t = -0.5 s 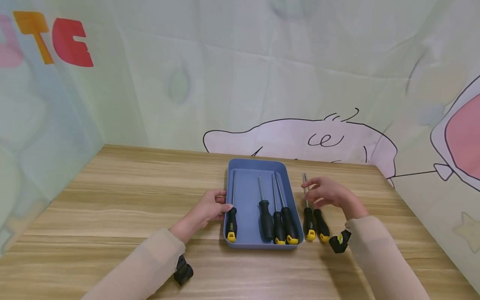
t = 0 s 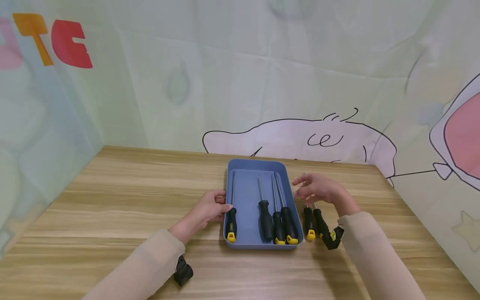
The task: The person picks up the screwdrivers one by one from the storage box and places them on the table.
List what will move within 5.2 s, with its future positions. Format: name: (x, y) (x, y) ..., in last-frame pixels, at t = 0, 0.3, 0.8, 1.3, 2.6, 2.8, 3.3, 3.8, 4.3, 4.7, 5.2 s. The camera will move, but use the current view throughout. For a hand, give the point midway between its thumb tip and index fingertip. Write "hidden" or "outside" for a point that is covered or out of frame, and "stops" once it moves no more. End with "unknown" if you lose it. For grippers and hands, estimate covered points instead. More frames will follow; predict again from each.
right hand: (284, 189) (280, 189) (270, 187) (259, 186) (235, 192) (232, 192) (230, 193) (225, 196) (224, 199) (222, 205) (224, 206)

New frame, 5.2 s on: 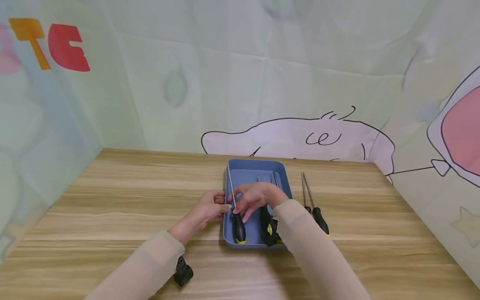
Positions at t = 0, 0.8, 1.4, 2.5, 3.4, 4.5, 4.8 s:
black and yellow screwdriver: (235, 212) (244, 205) (248, 195) (267, 189) (288, 187) (308, 191) (314, 193)
right hand: (223, 206) (230, 198) (233, 186) (252, 180) (272, 179) (291, 182) (296, 184)

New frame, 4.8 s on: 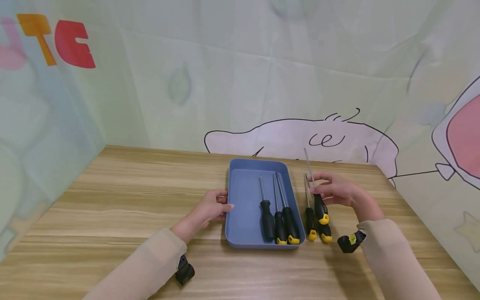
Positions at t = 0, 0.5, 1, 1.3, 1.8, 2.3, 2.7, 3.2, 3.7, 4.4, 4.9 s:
black and yellow screwdriver: (317, 194) (324, 198) (328, 203) (328, 206) (324, 211) (323, 211) (328, 217) stops
right hand: (299, 185) (307, 189) (309, 195) (310, 199) (311, 204) (311, 204) (312, 198) (303, 196) (292, 195) (283, 196) (282, 196)

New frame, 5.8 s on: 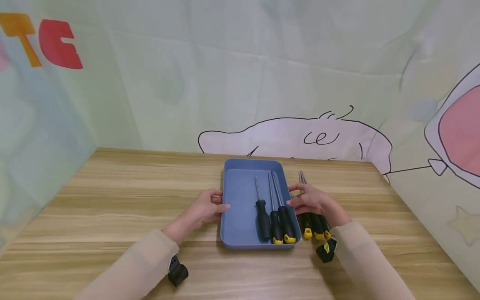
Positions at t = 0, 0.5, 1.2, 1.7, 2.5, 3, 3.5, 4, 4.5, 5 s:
left hand: (217, 199) (215, 189) (225, 186) (231, 189) (242, 195) (249, 201) (253, 202) (256, 207) (257, 206) (254, 203)

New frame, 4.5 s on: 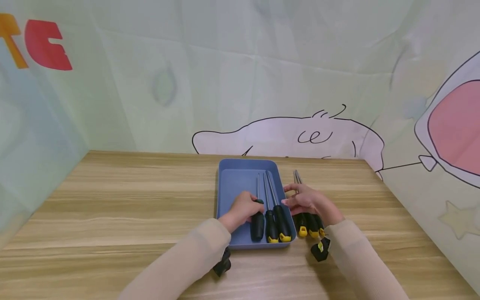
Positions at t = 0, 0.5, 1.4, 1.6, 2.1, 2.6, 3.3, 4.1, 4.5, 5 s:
black and dark green screwdriver: (258, 208) (256, 205) (252, 203) (250, 201) (246, 201) (239, 198) (229, 196) (215, 196) (208, 196) (206, 198)
left hand: (252, 206) (249, 202) (245, 199) (243, 198) (239, 198) (231, 195) (222, 192) (209, 193) (201, 193) (199, 196)

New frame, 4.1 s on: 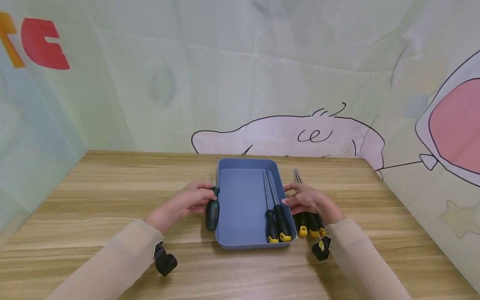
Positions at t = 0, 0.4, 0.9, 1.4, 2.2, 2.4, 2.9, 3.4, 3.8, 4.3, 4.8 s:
black and dark green screwdriver: (214, 196) (207, 196) (204, 198) (202, 200) (205, 200) (204, 200) stops
left hand: (208, 192) (201, 193) (198, 195) (198, 197) (199, 196) (199, 196) (195, 194) (195, 187) (198, 181) (206, 179) (215, 180)

